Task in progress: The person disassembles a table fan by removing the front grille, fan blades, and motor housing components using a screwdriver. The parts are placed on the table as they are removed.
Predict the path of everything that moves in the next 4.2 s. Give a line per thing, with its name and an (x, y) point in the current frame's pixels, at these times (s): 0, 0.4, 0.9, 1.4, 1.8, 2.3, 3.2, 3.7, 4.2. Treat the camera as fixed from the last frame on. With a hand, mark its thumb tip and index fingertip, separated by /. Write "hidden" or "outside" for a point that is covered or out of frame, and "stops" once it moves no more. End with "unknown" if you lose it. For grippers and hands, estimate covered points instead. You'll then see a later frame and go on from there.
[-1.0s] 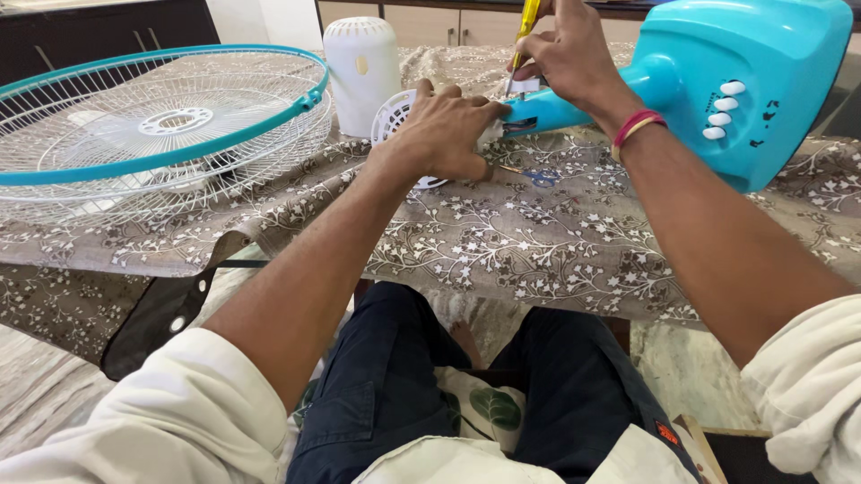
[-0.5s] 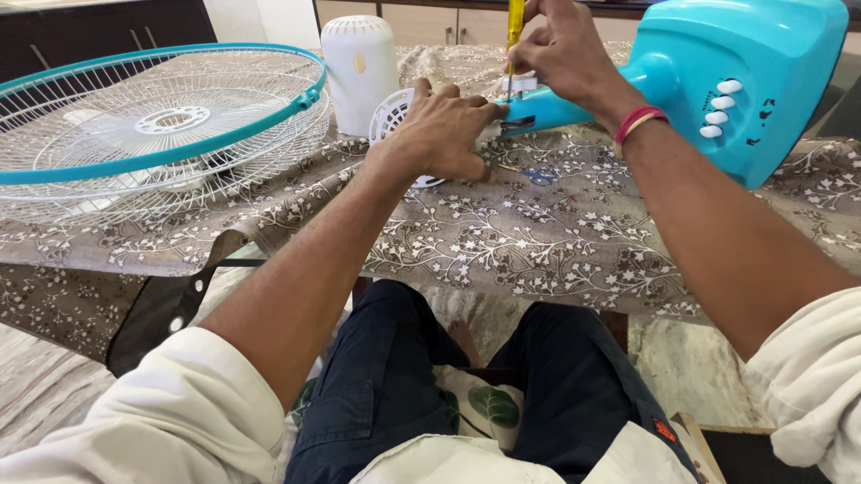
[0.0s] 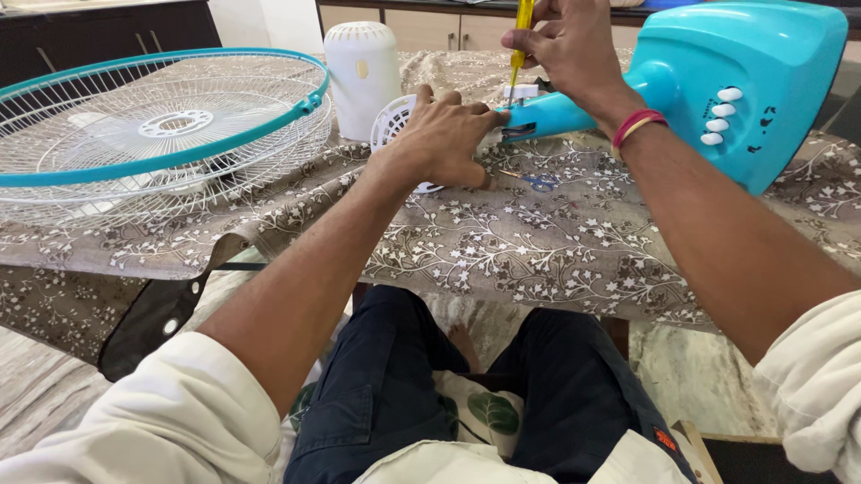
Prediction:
right hand: (506, 37)/(526, 13) (502, 31)/outside (501, 36)/outside (489, 34)/(487, 7) (497, 29)/outside (498, 34)/outside (510, 31)/outside (516, 31)/outside (511, 33)/(516, 1)

